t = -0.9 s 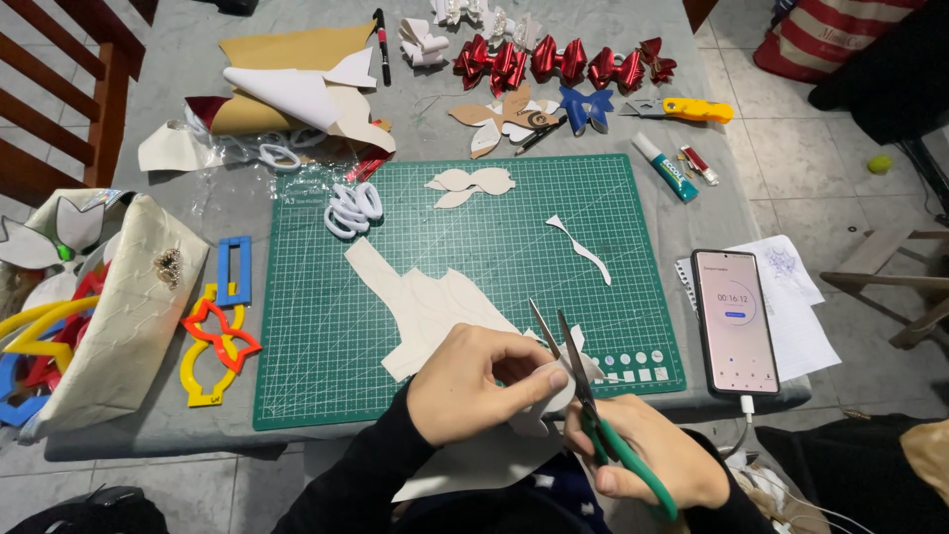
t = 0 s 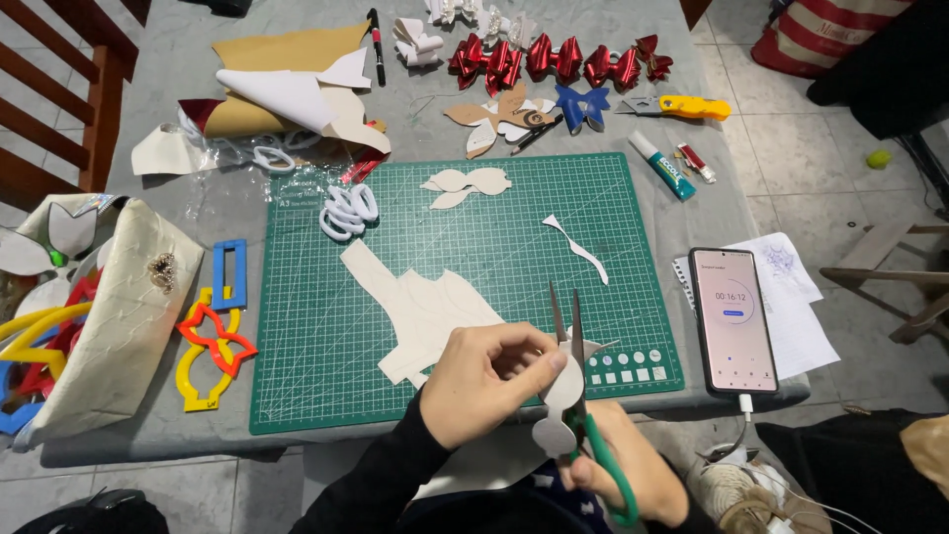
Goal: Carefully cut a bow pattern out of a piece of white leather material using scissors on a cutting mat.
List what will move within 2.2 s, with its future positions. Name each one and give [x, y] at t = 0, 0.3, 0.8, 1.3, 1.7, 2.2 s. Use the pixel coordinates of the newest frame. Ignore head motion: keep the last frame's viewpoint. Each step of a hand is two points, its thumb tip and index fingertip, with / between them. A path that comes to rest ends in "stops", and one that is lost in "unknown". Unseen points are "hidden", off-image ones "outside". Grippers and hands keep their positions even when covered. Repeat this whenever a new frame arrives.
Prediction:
green-handled scissors: [580, 408] [577, 408] [579, 403] [596, 397] stops
white leather bow piece: [560, 403] [561, 404] [561, 400] [515, 389] stops
right hand: [578, 465]/[564, 477] [564, 448]/[530, 440] [559, 445]/[555, 446] [598, 464]/[619, 444] stops

